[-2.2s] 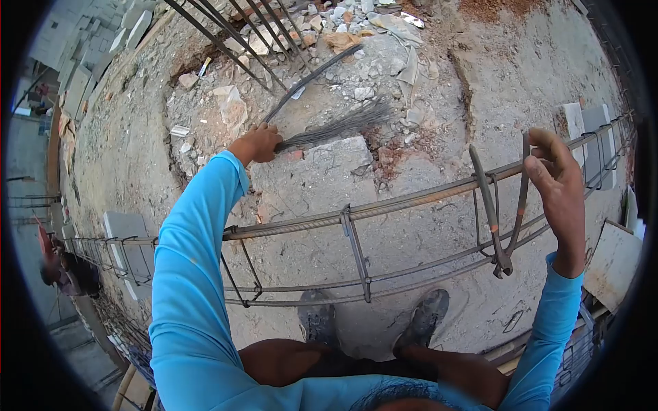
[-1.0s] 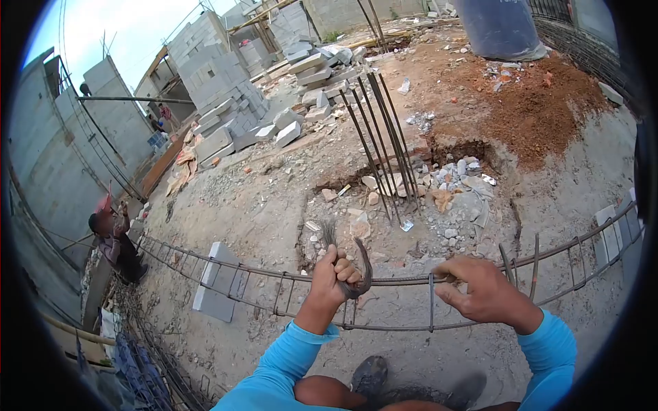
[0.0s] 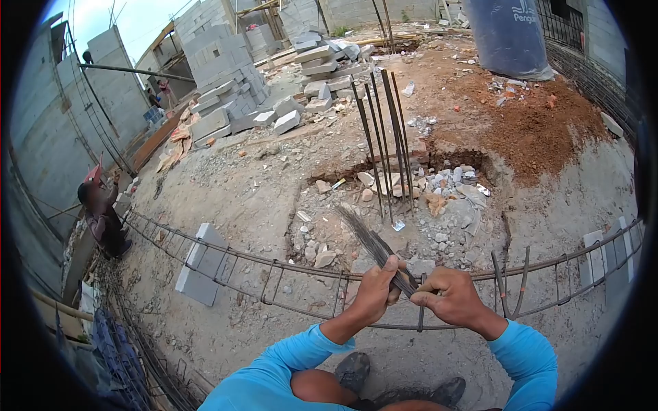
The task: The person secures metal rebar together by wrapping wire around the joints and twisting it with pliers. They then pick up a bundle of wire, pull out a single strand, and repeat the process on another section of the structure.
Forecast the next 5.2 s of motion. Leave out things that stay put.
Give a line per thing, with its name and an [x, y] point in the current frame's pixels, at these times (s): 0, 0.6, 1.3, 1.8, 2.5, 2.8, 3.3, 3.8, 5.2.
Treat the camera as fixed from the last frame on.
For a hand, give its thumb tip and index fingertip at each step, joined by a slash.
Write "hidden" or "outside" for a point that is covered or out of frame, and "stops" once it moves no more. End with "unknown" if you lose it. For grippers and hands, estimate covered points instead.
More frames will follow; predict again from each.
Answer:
left hand: [391, 258]/[404, 268] [389, 256]/[403, 263] [397, 258]/[409, 262] [393, 253]/[407, 260] [392, 260]/[407, 257] [401, 266]/[407, 256] [404, 271]/[407, 259] stops
right hand: [414, 302]/[423, 296] [416, 295]/[424, 289] [431, 282]/[433, 279] [428, 283]/[430, 279] [426, 287]/[430, 282] [426, 283]/[431, 280] [425, 290]/[429, 286] [426, 289]/[431, 284] [430, 291]/[427, 277]

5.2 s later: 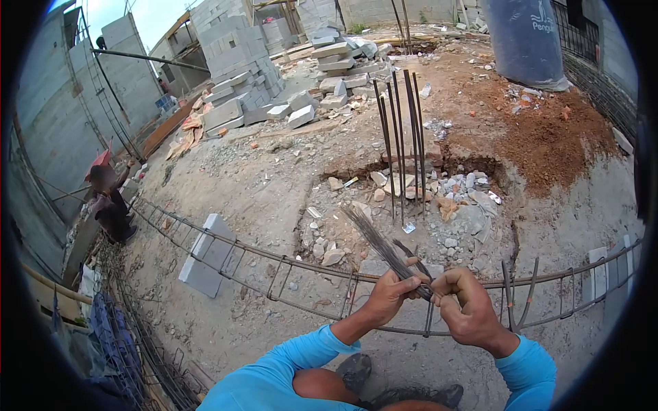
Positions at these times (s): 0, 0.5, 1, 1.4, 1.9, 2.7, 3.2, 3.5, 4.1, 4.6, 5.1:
bent bundle of tie wire: [399, 267] [378, 251] [347, 201] [355, 220] [357, 271] stops
single strand of tie wire: hidden [464, 304] [629, 239] [634, 218] [455, 287] [418, 264] [395, 259] [397, 261] [398, 262] [406, 267] [404, 284]
left hand: [416, 277]/[416, 261] [404, 266]/[396, 249] [369, 204]/[362, 195] [371, 228]/[371, 226] [448, 286]/[465, 270] [372, 234]/[377, 224] [343, 227]/[344, 217] [337, 226]/[319, 217] [337, 228]/[315, 215] [341, 232]/[325, 224] [344, 234]/[348, 230]
right hand: [445, 298]/[443, 284] [499, 319]/[495, 304] unknown

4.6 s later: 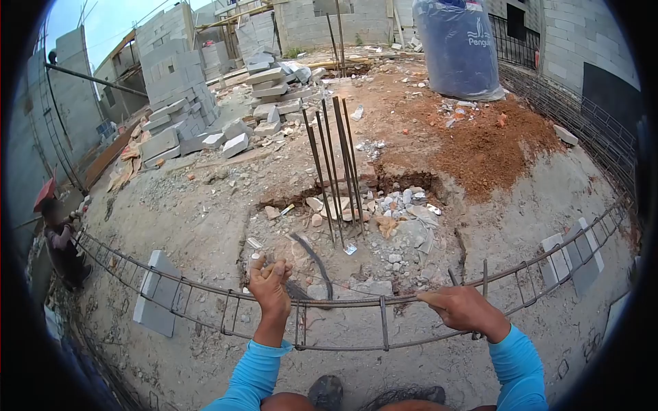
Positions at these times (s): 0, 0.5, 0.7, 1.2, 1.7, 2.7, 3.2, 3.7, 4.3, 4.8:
single strand of tie wire: [350, 290] [351, 306] [356, 308] [389, 303] [370, 314] [376, 320] [369, 340] [349, 333] [356, 335] [340, 338]
left hand: [280, 263]/[264, 256] [284, 265]/[288, 260] [281, 265]/[284, 258] [353, 311]/[356, 307] [331, 282]/[347, 271] [350, 310]/[368, 302] [358, 351]/[358, 346] [320, 320]/[331, 329] [335, 356]/[335, 351] [323, 316]/[313, 331]
right hand: [438, 307]/[420, 297] [427, 321]/[416, 320] [431, 318]/[421, 315] [442, 305]/[438, 298] [390, 340]/[384, 338] [395, 339]/[382, 333] [408, 310]/[402, 306] [369, 345]/[359, 342] [408, 317]/[395, 313] [360, 363]/[349, 360]

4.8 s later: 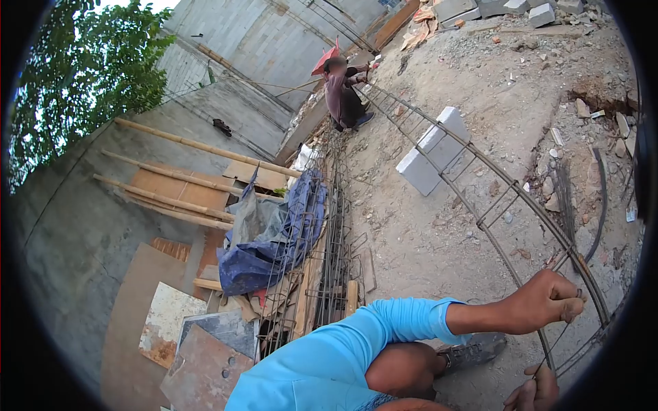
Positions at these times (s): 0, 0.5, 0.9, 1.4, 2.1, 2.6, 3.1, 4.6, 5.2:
single strand of tie wire: [555, 343] [540, 360] [538, 380] [544, 377] [541, 384] [537, 390] [544, 383] [538, 392] [550, 356]
left hand: [576, 306]/[552, 311] [583, 320]/[570, 329] [577, 356]/[568, 358] [573, 359]/[568, 365] [579, 354]/[582, 350] [580, 353]/[568, 356] unknown
right hand: [526, 384]/[528, 368] [532, 372]/[551, 345] [543, 371]/[564, 348] [570, 356]/[572, 342] [549, 366]/[558, 349] [553, 366]/[557, 351] [553, 367]/[557, 356] unknown

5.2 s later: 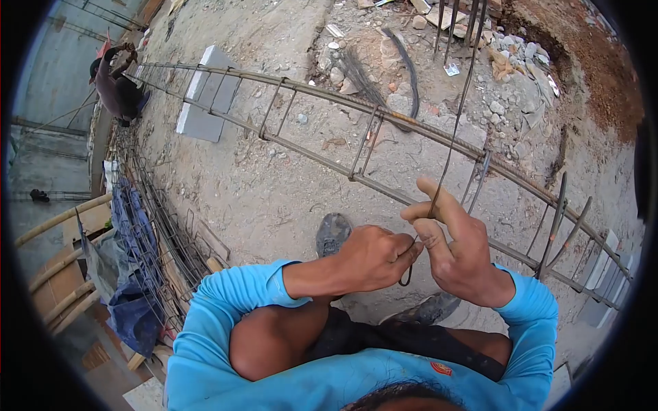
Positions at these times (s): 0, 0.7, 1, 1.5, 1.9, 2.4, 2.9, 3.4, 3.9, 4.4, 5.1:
single strand of tie wire: [430, 216] [389, 180] [366, 154] [331, 150] [364, 158] [368, 150] [395, 75] [403, 116] [400, 128] [377, 142] [386, 132]
left hand: [419, 250]/[398, 256] [356, 136]/[370, 134] [341, 93]/[356, 97] [330, 70]/[336, 73] [356, 89]/[358, 91] [374, 101]/[379, 102] [379, 97]/[378, 99] [381, 100]/[383, 102] [381, 102]/[380, 105] [381, 102]/[381, 104] [379, 100]/[379, 100]
right hand: [420, 227]/[426, 184] [411, 215]/[405, 196] [379, 193]/[378, 191] [335, 176]/[336, 186] [352, 161]/[348, 166] [361, 145]/[355, 151] [398, 66]/[408, 71] [417, 122]/[427, 122] [383, 158]/[389, 151] [376, 149]/[385, 147] [390, 146]/[387, 122]

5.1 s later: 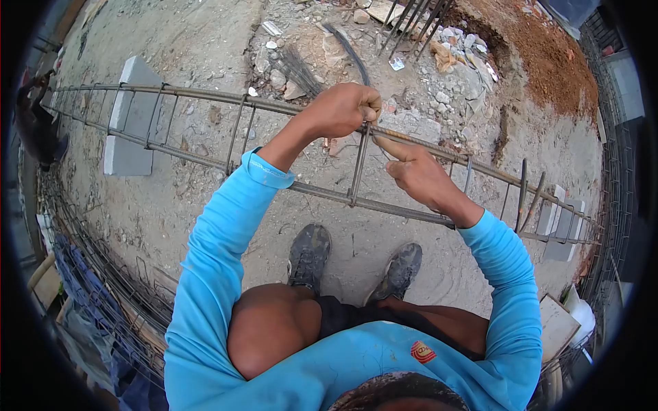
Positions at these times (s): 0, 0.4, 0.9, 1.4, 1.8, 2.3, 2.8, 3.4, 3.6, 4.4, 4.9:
single strand of tie wire: [382, 150] [376, 148] [378, 97] [377, 103] [409, 149] [399, 86] [365, 52] [366, 53] [367, 48] [384, 38] [392, 41]
long-handled steel pliers: [526, 206] [526, 206] [526, 206] [526, 206] [526, 206] [526, 206] [528, 207] [531, 209] [536, 203] [433, 77] [413, 76]
left hand: [371, 116]/[370, 115] [371, 117]/[369, 116] [361, 113]/[368, 84] [373, 118]/[368, 88] [365, 103]/[359, 86] [370, 121]/[368, 101] [375, 88]/[358, 114] [370, 94]/[362, 110] [372, 93]/[367, 105] [404, 85]/[397, 79] [416, 91]/[401, 75]
right hand: [392, 165]/[379, 138] [389, 165]/[370, 153] [391, 93]/[391, 92] [388, 98]/[380, 98] [388, 128]/[382, 135] [486, 118]/[490, 101] [520, 180]/[535, 167] [525, 178]/[544, 167] [529, 180]/[549, 165] [477, 32]/[470, 14] [462, 30]/[451, 17]

